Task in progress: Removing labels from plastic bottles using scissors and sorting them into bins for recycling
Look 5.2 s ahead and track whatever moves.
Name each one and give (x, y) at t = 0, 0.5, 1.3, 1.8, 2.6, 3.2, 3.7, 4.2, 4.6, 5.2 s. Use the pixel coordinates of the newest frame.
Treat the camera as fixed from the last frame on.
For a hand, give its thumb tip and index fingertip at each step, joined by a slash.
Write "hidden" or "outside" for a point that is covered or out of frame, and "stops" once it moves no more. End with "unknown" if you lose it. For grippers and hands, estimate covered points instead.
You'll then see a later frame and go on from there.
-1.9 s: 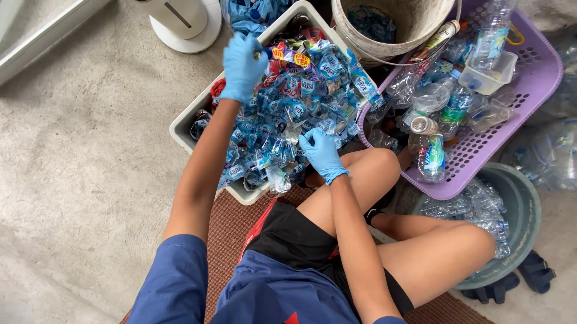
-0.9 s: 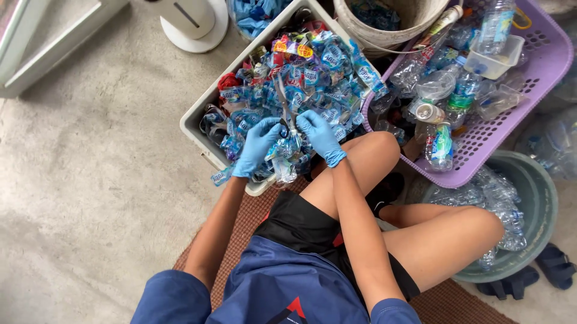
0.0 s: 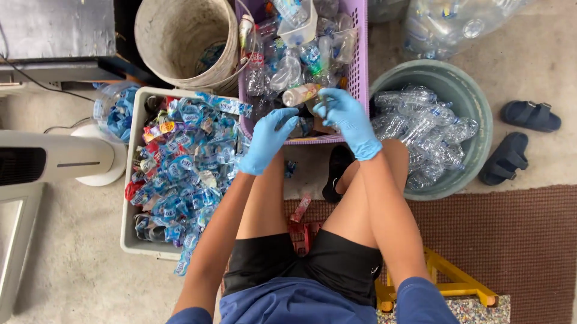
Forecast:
black-handled scissors: (321, 104) (383, 71) (363, 74) (358, 66) (338, 60) (336, 57) (351, 68) (337, 97) (318, 127) (322, 126)
clear Aqua water bottle: hidden hidden hidden hidden hidden hidden (279, 42) (285, 110) (309, 134) (300, 121)
blue Aqua bottle label: hidden hidden hidden hidden hidden hidden (277, 43) (281, 99) (303, 124) (298, 107)
small yellow-capped bottle: (301, 94) (310, 90) (306, 109) stops
left hand: (297, 117)/(298, 109) (318, 105)/(309, 85) (295, 78)/(290, 82) (279, 77)/(275, 62) (281, 56)/(273, 27) (279, 43)/(277, 29) (270, 45)/(266, 37) (280, 120)/(279, 85) (302, 149)/(305, 109) (303, 114)/(296, 101)
right hand: (322, 114)/(322, 91) (371, 91)/(377, 82) (356, 84)/(362, 74) (354, 86)/(354, 74) (336, 84)/(334, 70) (333, 81)/(330, 68) (346, 88)/(345, 78) (319, 130)/(334, 91) (303, 146)/(312, 114) (296, 137)/(311, 119)

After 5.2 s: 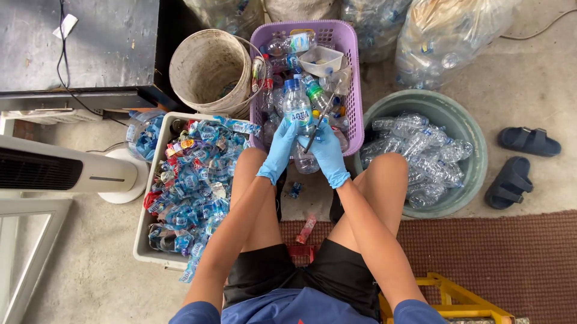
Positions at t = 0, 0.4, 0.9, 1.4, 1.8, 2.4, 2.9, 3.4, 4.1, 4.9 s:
black-handled scissors: (317, 128) (310, 140) (299, 159) (301, 161) (303, 162) (303, 165) (301, 166) (300, 168) (305, 167) (308, 164)
clear Aqua water bottle: (299, 126) (283, 128) (282, 129) (284, 130) (285, 132) (281, 133) (281, 133) (281, 136) (286, 133) (288, 136)
blue Aqua bottle label: (298, 114) (279, 116) (279, 119) (283, 118) (284, 121) (280, 124) (280, 124) (279, 126) (284, 124) (287, 126)
blue bottle cap: (291, 85) (271, 89) (270, 89) (274, 90) (275, 92) (272, 93) (272, 92) (272, 94) (277, 91) (281, 95)
left hand: (301, 118)/(296, 111) (271, 111)/(296, 110) (271, 112)/(268, 111) (275, 117)/(272, 113) (279, 115)/(276, 111) (275, 123)/(285, 115) (272, 119)/(294, 115) (274, 127)/(277, 118) (279, 128)/(277, 115) (286, 125)/(283, 113)
right hand: (296, 137)/(308, 123) (298, 153)/(309, 135) (297, 174)/(293, 178) (299, 174)/(293, 173) (302, 175)/(297, 168) (302, 180)/(296, 176) (300, 180)/(294, 175) (299, 183)/(295, 174) (302, 182)/(300, 174) (305, 176)/(301, 169)

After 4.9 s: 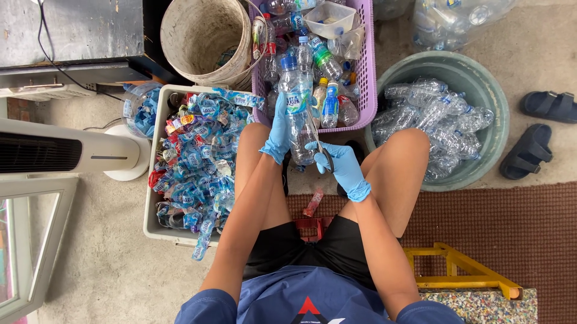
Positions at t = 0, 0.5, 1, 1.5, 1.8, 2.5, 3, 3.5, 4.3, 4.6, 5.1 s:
blue bottle cap: (288, 62) (287, 62) (291, 65) (291, 66) (285, 64) (292, 66) (300, 68) (292, 66) (289, 64) (291, 64) (300, 67)
left hand: (293, 98)/(290, 84) (293, 100)/(289, 85) (288, 103)/(285, 93) (306, 104)/(313, 89) (291, 97)/(304, 92) (286, 102)/(287, 91) (290, 98)/(311, 96) (293, 101)/(290, 89) (287, 103)/(285, 93) (287, 101)/(285, 91) (297, 98)/(297, 87)
right hand: (315, 155)/(311, 147) (314, 155)/(311, 146) (317, 149)/(313, 140) (318, 150)/(312, 143) (317, 158)/(311, 150) (318, 152)/(311, 148) (316, 158)/(312, 163) (308, 155)/(311, 169) (309, 157)/(308, 144) (310, 155)/(308, 143) (308, 154)/(308, 140)

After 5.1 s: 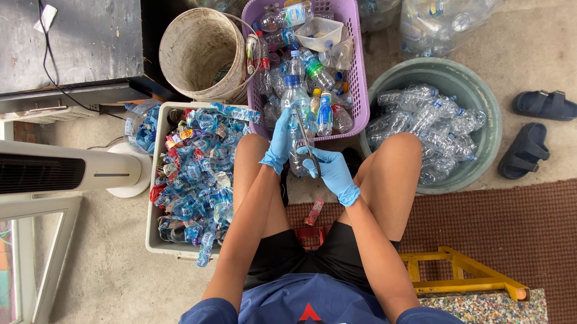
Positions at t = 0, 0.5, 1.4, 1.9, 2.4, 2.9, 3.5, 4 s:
black-handled scissors: (307, 144) (310, 152) (313, 149) (310, 151) (308, 152) (287, 148) (200, 167) hidden
clear Aqua water bottle: (297, 126) (291, 124) (297, 126) (300, 128) (300, 127) (254, 131) (187, 227) (188, 237)
blue Aqua bottle label: (297, 115) (290, 114) (297, 115) (301, 120) (301, 120) (248, 121) (178, 221) (184, 231)
blue bottle cap: (292, 80) (281, 79) (292, 80) (297, 82) (298, 83) (231, 87) (156, 205) (164, 216)
left hand: (291, 109)/(291, 99) (284, 115)/(282, 103) (289, 115)/(288, 105) (295, 112)/(294, 102) (293, 117)/(292, 108) (228, 117)/(259, 101) (162, 224)/(183, 213) (177, 224)/(177, 220)
right hand: (304, 162)/(303, 148) (306, 165)/(302, 154) (308, 163)/(304, 150) (304, 164)/(304, 150) (300, 166)/(302, 150) (281, 173)/(280, 153) (215, 183)/(212, 167) (182, 216)/(199, 213)

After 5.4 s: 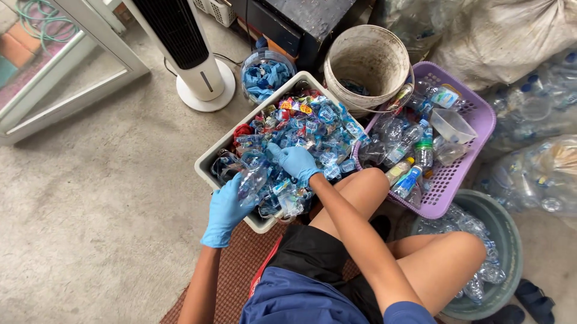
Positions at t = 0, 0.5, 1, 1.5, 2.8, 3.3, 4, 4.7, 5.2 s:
clear Aqua water bottle: (254, 180) (264, 184) (239, 235) (241, 218) (546, 269) (520, 277) hidden hidden hidden
blue bottle cap: hidden hidden (260, 189) (263, 68) hidden hidden hidden hidden hidden
left hand: (258, 199)/(243, 173) (267, 204)/(263, 168) (222, 237)/(273, 241) (238, 220)/(244, 199) (371, 183)/(374, 185) (317, 189)/(318, 193) (292, 186)/(297, 183) (297, 170)/(296, 171) (303, 172)/(293, 175)
right hand: (270, 146)/(280, 165) (271, 159)/(288, 172) (258, 185)/(272, 186) (259, 69)/(266, 78) (527, 286)/(520, 282) (519, 277)/(503, 266) (506, 219)/(502, 214) (440, 177)/(435, 172) (427, 179)/(426, 174)

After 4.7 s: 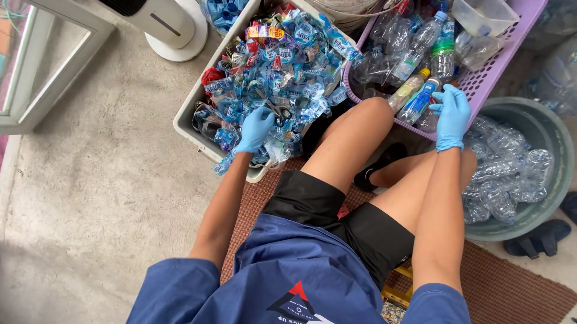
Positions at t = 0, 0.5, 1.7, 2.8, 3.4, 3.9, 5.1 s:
black-handled scissors: hidden hidden hidden (411, 94) (451, 102) (485, 103) (496, 91)
left hand: (273, 113)/(274, 113) (285, 112)/(277, 117) (266, 118)/(262, 127) (397, 112)/(398, 103) (430, 117)/(431, 109) (424, 66)/(415, 61) (444, 47)/(429, 35)
right hand: (447, 91)/(443, 85) (432, 96)/(432, 90) (416, 105)/(416, 103) (403, 110)/(409, 100) (428, 115)/(443, 94) (469, 106)/(479, 97) (476, 93)/(490, 83)

